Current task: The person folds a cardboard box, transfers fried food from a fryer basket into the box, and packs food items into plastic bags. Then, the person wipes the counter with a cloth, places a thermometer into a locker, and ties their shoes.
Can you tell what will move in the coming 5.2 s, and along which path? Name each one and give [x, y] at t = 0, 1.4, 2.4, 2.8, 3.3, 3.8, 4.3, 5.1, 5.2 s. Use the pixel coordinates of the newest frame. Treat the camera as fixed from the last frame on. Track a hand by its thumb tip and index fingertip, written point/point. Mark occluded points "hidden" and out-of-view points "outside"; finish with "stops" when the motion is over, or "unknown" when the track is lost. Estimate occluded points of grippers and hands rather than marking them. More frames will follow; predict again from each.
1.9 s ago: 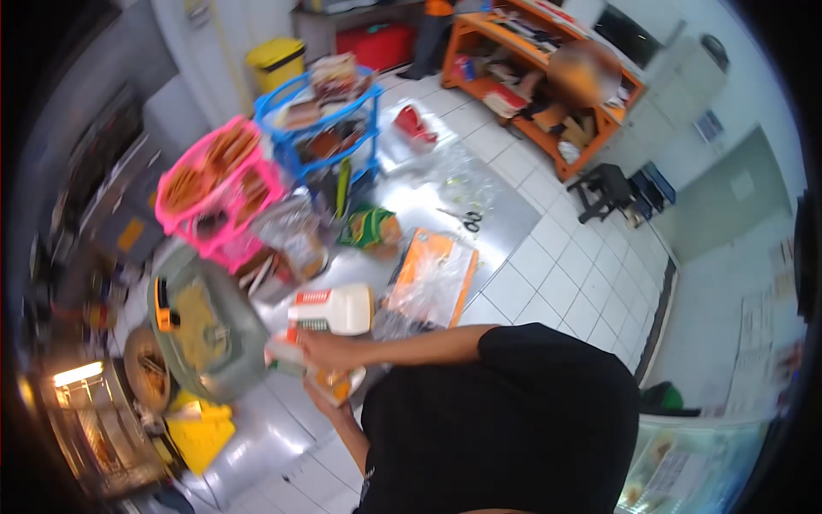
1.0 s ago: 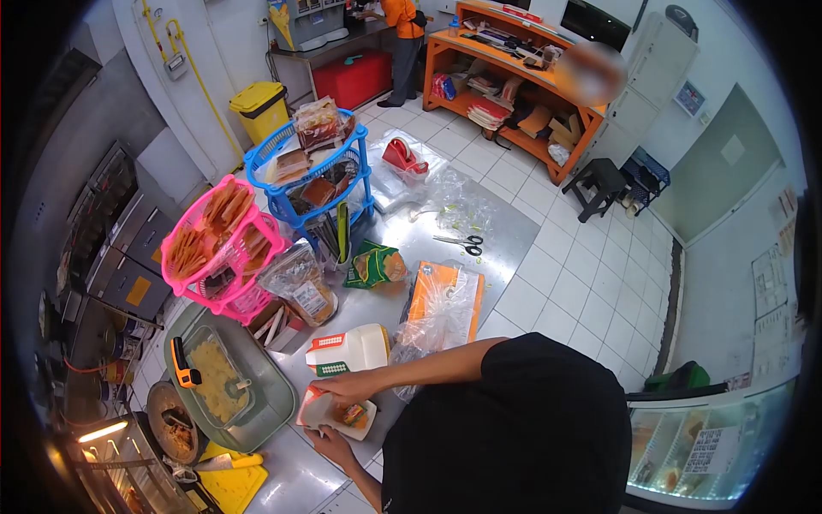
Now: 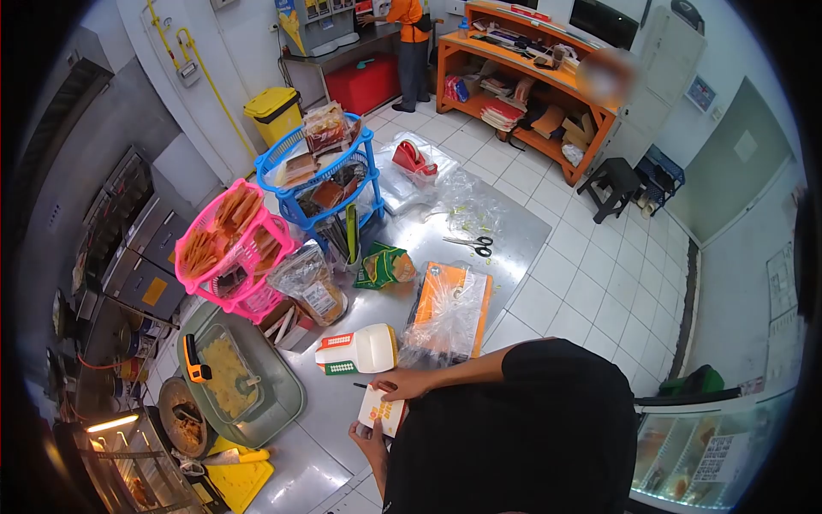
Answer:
white printed cardboard food box: [381, 410] [373, 402] [345, 415] [326, 416] [340, 395] [340, 395] [324, 418] [374, 375] [408, 347]
clear plastic bag: [447, 316] [447, 316] [447, 316] [438, 318] [434, 294] [416, 320] [450, 294] [421, 289] [416, 281]
left hand: [378, 422]/[363, 419] [368, 426]/[371, 423] [345, 426]/[339, 428] [328, 424]/[314, 436] [448, 312]/[417, 292] [412, 341]/[411, 346] [331, 420]/[322, 437] [386, 390]/[371, 374] [422, 379]/[387, 349]
right hand: [387, 402]/[379, 391] [383, 393]/[382, 384] [406, 388]/[400, 380] [450, 307]/[446, 304] [453, 312]/[451, 306] [454, 285]/[453, 276] [497, 233]/[488, 220] [421, 359]/[409, 329] [453, 313]/[446, 290]

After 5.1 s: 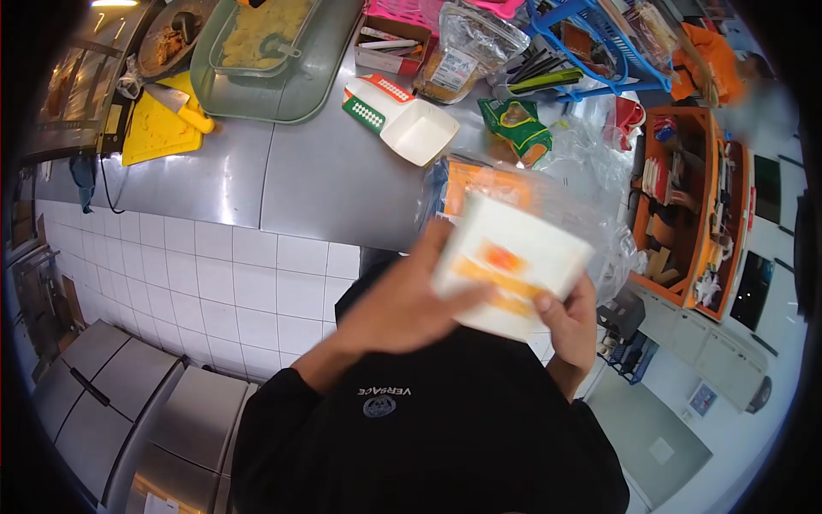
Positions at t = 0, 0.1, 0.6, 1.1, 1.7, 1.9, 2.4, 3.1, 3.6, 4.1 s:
white printed cardboard food box: [511, 267] [561, 286] [608, 257] [506, 230] [583, 215] [626, 247] [579, 243] [540, 240] [538, 255] [588, 235]
clear plastic bag: [584, 231] [570, 205] [537, 221] [538, 235] [530, 223] [550, 245] [527, 219] [444, 211] [471, 221] [537, 125]
flat orange package in plastic wrap: [485, 193] [485, 193] [485, 193] [485, 193] [485, 193] [485, 193] [485, 193] [485, 193] [485, 193] [489, 212]
left hand: [483, 284]/[465, 225] [530, 329]/[525, 241] [552, 244]/[556, 215] [586, 275]/[600, 254] [565, 173]/[559, 158] [594, 166]/[587, 153] [527, 252]/[539, 215] [518, 238]/[523, 216] [550, 210]/[540, 184] [679, 175]/[638, 173]
right hand: [539, 299]/[547, 247] [587, 296]/[587, 258] [621, 278]/[611, 242] [527, 248]/[527, 222] [590, 264]/[606, 243] [623, 264]/[623, 241] [593, 243]/[596, 213] [489, 228]/[491, 205] [557, 275]/[571, 252] [598, 208]/[596, 166]

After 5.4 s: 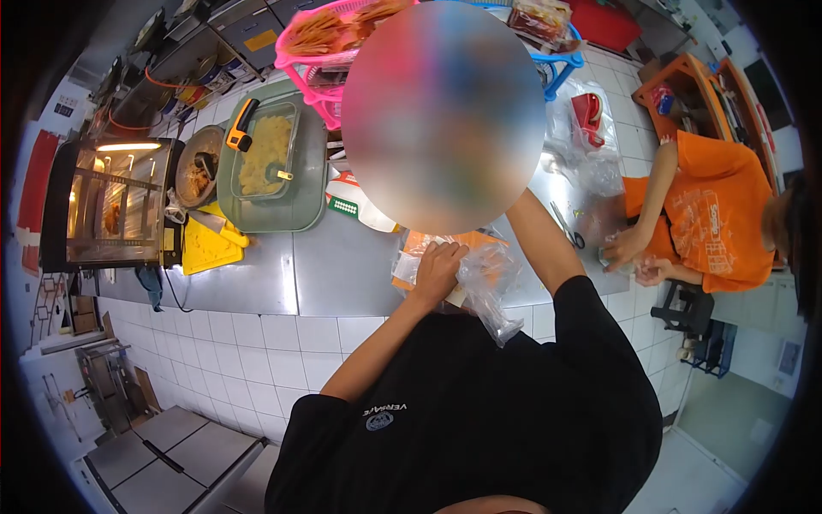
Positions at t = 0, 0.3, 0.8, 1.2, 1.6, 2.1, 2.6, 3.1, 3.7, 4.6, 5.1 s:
clear plastic bag: [485, 283] [475, 280] [456, 290] [467, 287] [482, 275] [480, 282] [478, 247] [481, 286] [441, 271] [456, 285] [483, 285]
right hand: [451, 133]/[452, 130] [449, 120]/[451, 123] [448, 120]/[456, 117] [449, 120]/[455, 122] [446, 122]/[450, 122] [450, 127]/[450, 120] [495, 136]/[500, 140] [458, 272]/[448, 264] [476, 270]/[474, 269] [476, 268]/[474, 261] [485, 266]/[484, 265]

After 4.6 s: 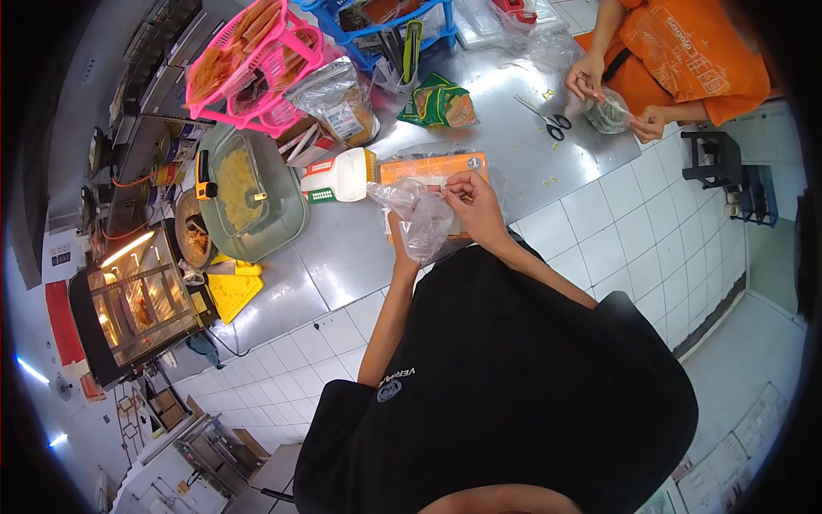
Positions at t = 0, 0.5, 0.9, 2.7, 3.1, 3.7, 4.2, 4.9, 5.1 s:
clear plastic bag: [419, 216] [444, 204] [403, 187] [510, 118] stops
blue cleaning cloth: [203, 348] [203, 348] [203, 348] [203, 348] [203, 348] [212, 356] [254, 402] [308, 381] [380, 385]
left hand: [437, 204]/[437, 193] [441, 204]/[439, 191] [436, 176]/[434, 180] [408, 380]/[418, 381] [410, 406]/[414, 405] [309, 447]/[314, 444] [252, 410]/[254, 402] [285, 381]/[298, 377] [350, 369]/[362, 358]
right hand: [447, 191]/[444, 186] [454, 185]/[454, 184] [467, 189]/[468, 183] [338, 342]/[333, 332] [242, 383]/[229, 372] [215, 367]/[212, 361] [266, 416]/[248, 407] [321, 465]/[309, 440] [383, 421]/[390, 389]

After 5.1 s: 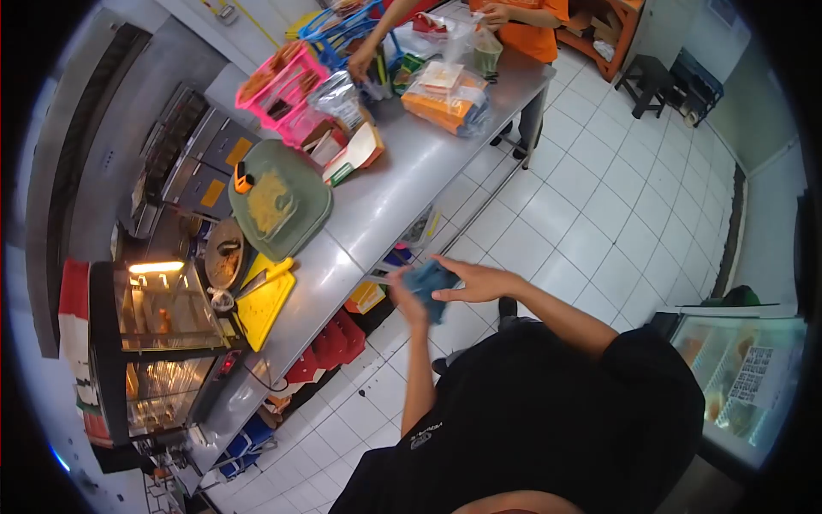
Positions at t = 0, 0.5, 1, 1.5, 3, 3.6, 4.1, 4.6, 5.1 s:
blue cleaning cloth: [429, 287] [521, 215] [522, 150] [493, 53] [472, 50] [507, 61] [493, 102] [469, 119] [497, 35]
black-handled scissors: hidden [486, 79] [486, 79] [477, 78] [452, 99] [450, 121] [458, 139] [444, 147] [437, 145]
left hand: [392, 282]/[403, 273] [487, 145]/[470, 138] [470, 91]/[464, 87] [501, 81]/[491, 73] [454, 92]/[456, 95] [456, 119]/[458, 121] [464, 141]/[467, 141] [452, 152]/[454, 151] [443, 151]/[444, 151]
right hand: [440, 291]/[436, 257] [518, 194]/[525, 203] [526, 132]/[522, 143] [498, 54]/[494, 46] [468, 60]/[465, 46] [514, 64]/[502, 57] [508, 108]/[489, 98] [479, 128]/[465, 116] [494, 24]/[494, 25]

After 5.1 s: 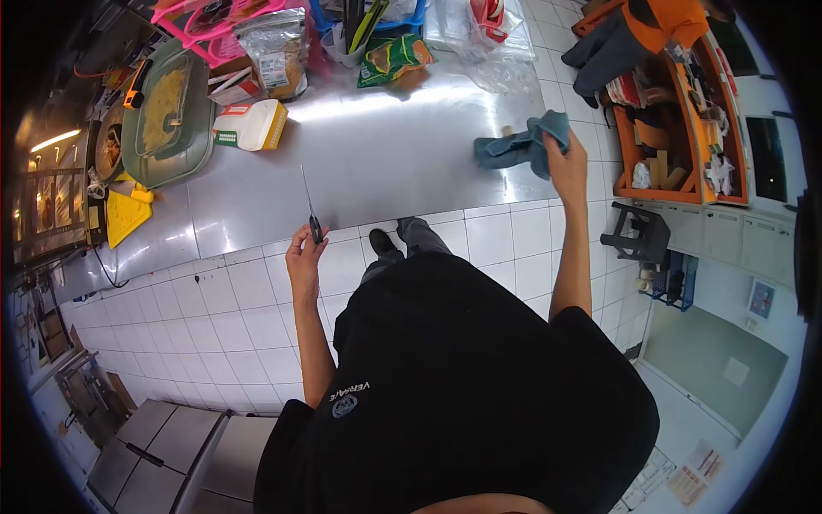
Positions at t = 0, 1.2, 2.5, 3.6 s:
blue cleaning cloth: [527, 144] [507, 110] [509, 123] [264, 176]
black-handled scissors: [312, 215] [354, 161] [314, 178] [190, 180]
cardboard clamshell box with yellow base: [250, 126] [250, 126] [250, 126] [267, 153]
left hand: [310, 231]/[316, 227] [352, 186]/[357, 183] [320, 202]/[323, 196] [226, 178]/[204, 153]
right hand: [540, 134]/[540, 129] [480, 123]/[487, 99] [492, 147]/[486, 127] [236, 117]/[238, 124]

